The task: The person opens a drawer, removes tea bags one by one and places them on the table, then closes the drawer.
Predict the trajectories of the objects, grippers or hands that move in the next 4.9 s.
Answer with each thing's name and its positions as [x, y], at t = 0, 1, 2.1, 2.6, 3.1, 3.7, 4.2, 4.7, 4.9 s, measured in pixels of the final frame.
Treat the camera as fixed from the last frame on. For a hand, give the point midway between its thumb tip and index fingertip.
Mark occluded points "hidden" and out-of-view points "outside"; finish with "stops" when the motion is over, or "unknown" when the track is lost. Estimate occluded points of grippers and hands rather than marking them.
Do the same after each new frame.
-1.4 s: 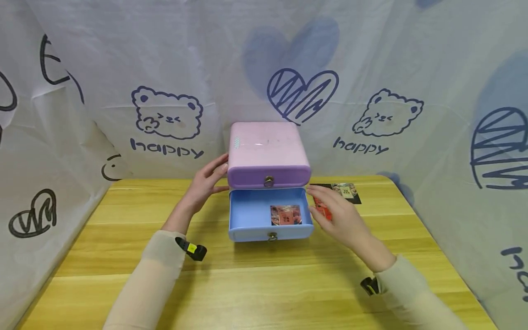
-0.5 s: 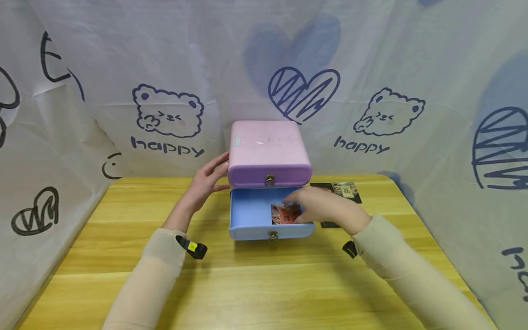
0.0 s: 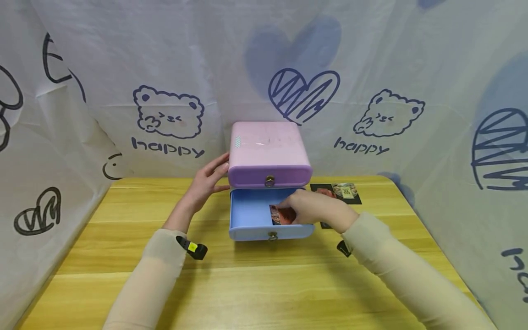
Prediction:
red and black tea bag packet: [283, 215] [279, 213] [284, 201] [288, 195] [305, 193] [332, 190] [345, 196] [350, 201] [353, 205]
right hand: [278, 216] [276, 212] [282, 200] [294, 196] [309, 198] [335, 199] [347, 203] [351, 207] [353, 209]

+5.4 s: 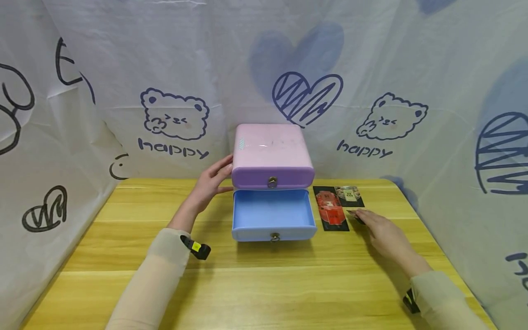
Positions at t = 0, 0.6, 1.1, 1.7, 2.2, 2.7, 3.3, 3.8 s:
right hand: [356, 216] [354, 217] [350, 219] [349, 219] [349, 219] [350, 219] [347, 211] [326, 213]

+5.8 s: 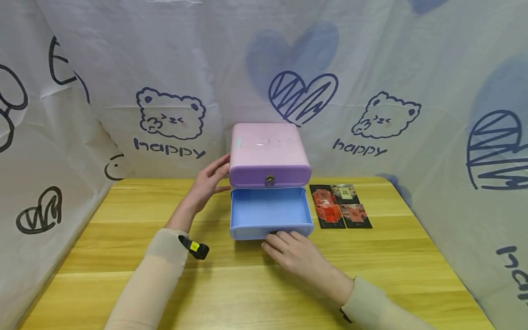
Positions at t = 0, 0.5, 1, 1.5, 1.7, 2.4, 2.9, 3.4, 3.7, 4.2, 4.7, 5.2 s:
light blue plastic drawer: [271, 218] [272, 218] [272, 218] [272, 217] [271, 218] [272, 215] [270, 214] [270, 212] [270, 210] [269, 206] [269, 202] [269, 199]
right hand: [266, 243] [267, 242] [267, 238] [267, 237] [267, 236] [266, 231] [265, 228] [264, 224] [264, 222] [263, 218] [265, 213] [265, 209]

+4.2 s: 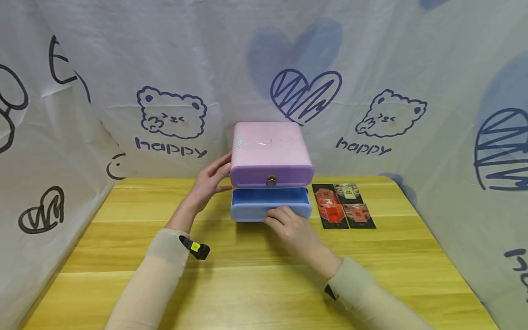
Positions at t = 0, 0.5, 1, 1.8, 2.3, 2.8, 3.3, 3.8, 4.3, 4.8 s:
right hand: [265, 218] [266, 213] [267, 210] [266, 205] [266, 203] [265, 204] [265, 205] [265, 204] [261, 212] [260, 217]

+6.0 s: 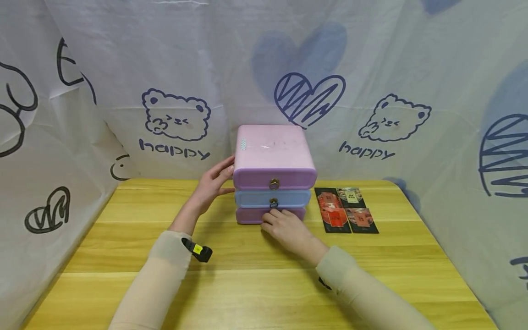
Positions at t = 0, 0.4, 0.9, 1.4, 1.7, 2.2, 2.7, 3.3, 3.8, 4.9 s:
purple plastic drawer: [270, 216] [269, 216] [269, 216] [269, 217] [270, 217] [269, 219] [271, 222] [271, 225] stops
right hand: [264, 223] [264, 222] [266, 220] [266, 219] [266, 219] [266, 221] [266, 226] [266, 230] [266, 234] [268, 237]

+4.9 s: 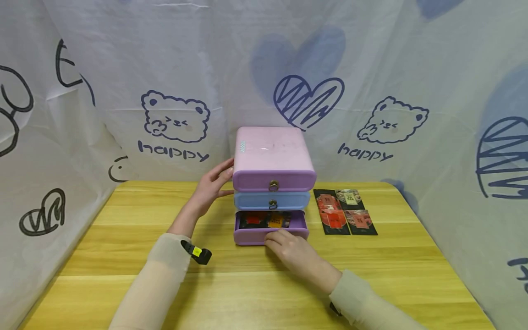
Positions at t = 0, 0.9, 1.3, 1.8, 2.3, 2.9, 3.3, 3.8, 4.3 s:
purple plastic drawer: [271, 230] [272, 234] [271, 235] [272, 238] stops
right hand: [267, 239] [267, 245] [267, 249] [268, 253] [268, 258] [268, 262] [267, 265] [267, 267] [265, 262]

